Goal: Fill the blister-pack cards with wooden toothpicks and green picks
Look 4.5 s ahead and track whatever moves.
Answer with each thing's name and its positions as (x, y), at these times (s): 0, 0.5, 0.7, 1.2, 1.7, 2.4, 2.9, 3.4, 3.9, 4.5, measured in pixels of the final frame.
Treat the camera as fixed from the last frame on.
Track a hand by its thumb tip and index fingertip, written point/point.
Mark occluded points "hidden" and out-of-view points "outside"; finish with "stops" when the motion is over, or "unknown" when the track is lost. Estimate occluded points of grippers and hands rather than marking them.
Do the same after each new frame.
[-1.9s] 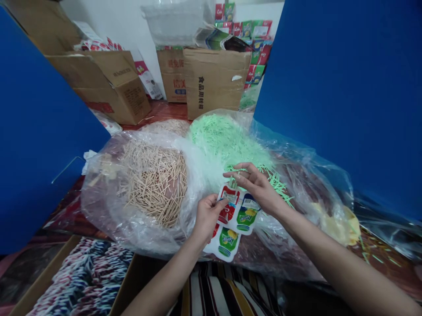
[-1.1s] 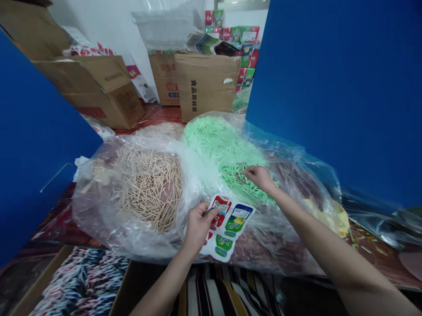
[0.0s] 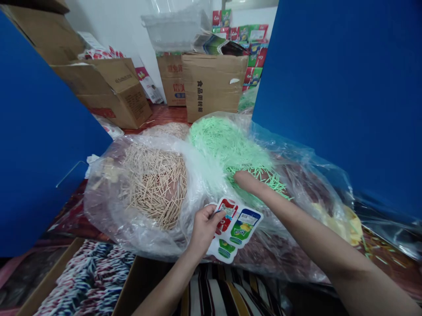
red and green twin pouch card: (235, 221) (235, 219) (236, 219) (237, 221) (234, 222) (259, 231) (263, 235) (213, 206) (173, 202) (177, 212)
few loose wooden toothpicks: hidden (250, 177) (250, 179) (237, 194) hidden hidden hidden hidden hidden hidden
left hand: (226, 211)/(226, 214) (225, 209)/(225, 213) (227, 209)/(226, 213) (230, 212)/(228, 214) (231, 212)/(229, 213) (256, 232)/(253, 229) (264, 244)/(259, 236) (220, 217)/(195, 193) (200, 223)/(167, 199) (171, 216)/(171, 212)
right hand: (232, 184)/(234, 180) (247, 181)/(250, 185) (246, 180)/(248, 184) (236, 197)/(236, 190) (236, 207)/(228, 199) (252, 224)/(247, 212) (253, 223)/(250, 215) (217, 200)/(222, 202) (164, 201)/(172, 203) (179, 201)/(187, 203)

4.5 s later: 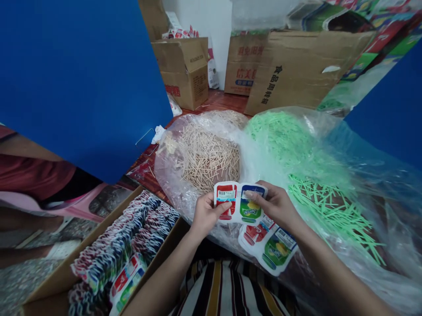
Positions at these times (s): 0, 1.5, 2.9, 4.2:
red and green twin pouch card: (239, 203) (372, 210) (367, 242) (358, 233)
left hand: (234, 205)/(230, 200) (349, 190)/(353, 194) (335, 218)/(340, 231) (363, 240)/(347, 237)
right hand: (247, 194)/(251, 199) (388, 233)/(398, 221) (381, 236)/(378, 232) (355, 255)/(336, 241)

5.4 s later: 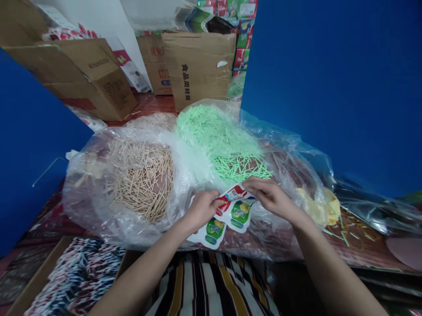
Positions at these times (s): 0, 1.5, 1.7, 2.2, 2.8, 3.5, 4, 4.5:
red and green twin pouch card: (235, 207) (223, 207) (206, 213) (164, 251) (136, 253) (117, 239) (110, 239) (111, 237)
left hand: (223, 201)/(217, 209) (210, 205)/(209, 206) (200, 208)/(200, 208) (148, 235)/(152, 239) (119, 241)/(128, 237) (101, 232)/(106, 225) (92, 237)/(96, 233) (92, 236)/(95, 233)
right hand: (249, 190)/(240, 190) (237, 184)/(232, 185) (206, 206)/(211, 210) (155, 199)/(152, 201) (153, 201)/(155, 203) (150, 187)/(150, 187) (153, 196)/(155, 190) (153, 192)/(152, 190)

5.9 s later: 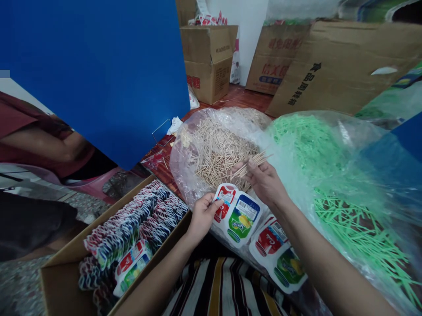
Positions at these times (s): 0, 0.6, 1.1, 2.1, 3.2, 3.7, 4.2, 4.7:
red and green twin pouch card: (235, 213) (236, 211) (226, 226) (233, 219) (237, 217) (236, 208) (239, 218) (238, 219)
bunch of wooden toothpicks: (251, 163) (233, 177) (227, 200) (237, 187) hidden (232, 219) (233, 228) (233, 230)
left hand: (223, 201)/(221, 204) (223, 199)/(221, 201) (213, 216)/(211, 218) (221, 210)/(218, 212) (236, 218)/(234, 210) (225, 214)/(229, 211) (227, 221)/(236, 214) (226, 225)/(235, 216)
right hand: (249, 161)/(243, 163) (232, 176)/(227, 174) (238, 180)/(235, 184) (243, 180)/(249, 168) (236, 205)/(231, 194) (258, 225)/(247, 223) (255, 235)/(241, 229) (254, 240)/(241, 233)

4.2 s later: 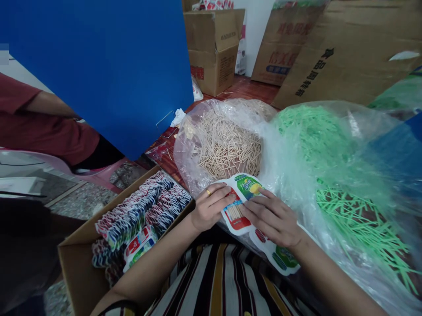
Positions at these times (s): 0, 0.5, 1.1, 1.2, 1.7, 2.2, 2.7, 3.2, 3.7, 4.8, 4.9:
red and green twin pouch card: (240, 204) (239, 205) (236, 210) (234, 211) (237, 213) (236, 215) (238, 221) (242, 211) (279, 225) (317, 239) (318, 237)
bunch of wooden toothpicks: (235, 212) (235, 214) (231, 218) (229, 220) (232, 222) (229, 228) (232, 233) hidden hidden hidden hidden
left hand: (229, 206)/(238, 199) (228, 210)/(237, 201) (225, 211)/(233, 205) (225, 213)/(233, 206) (222, 214)/(231, 207) (221, 215)/(230, 212) (224, 218)/(233, 217) (242, 217)/(238, 212) (286, 227)/(278, 221) (327, 234)/(310, 229) (331, 234)/(314, 228)
right hand: (255, 219)/(242, 213) (254, 223)/(242, 217) (251, 223)/(240, 220) (250, 222)/(238, 217) (248, 224)/(237, 218) (245, 224)/(234, 221) (255, 229)/(246, 225) (257, 213)/(251, 209) (281, 215)/(286, 222) unknown

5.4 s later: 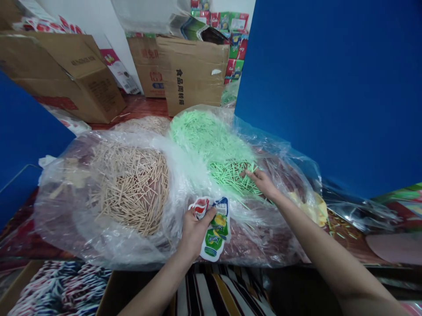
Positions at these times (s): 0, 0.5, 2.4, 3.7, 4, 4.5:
red and green twin pouch card: (211, 215) (213, 218) (218, 220) stops
bunch of green picks: (249, 169) (254, 170) (252, 175) (230, 198) (237, 201) (230, 200)
right hand: (246, 172)/(243, 178) (248, 174)/(244, 176) (254, 170)/(248, 173) (227, 200)/(219, 200) (234, 206)/(224, 209) (267, 188)/(269, 189)

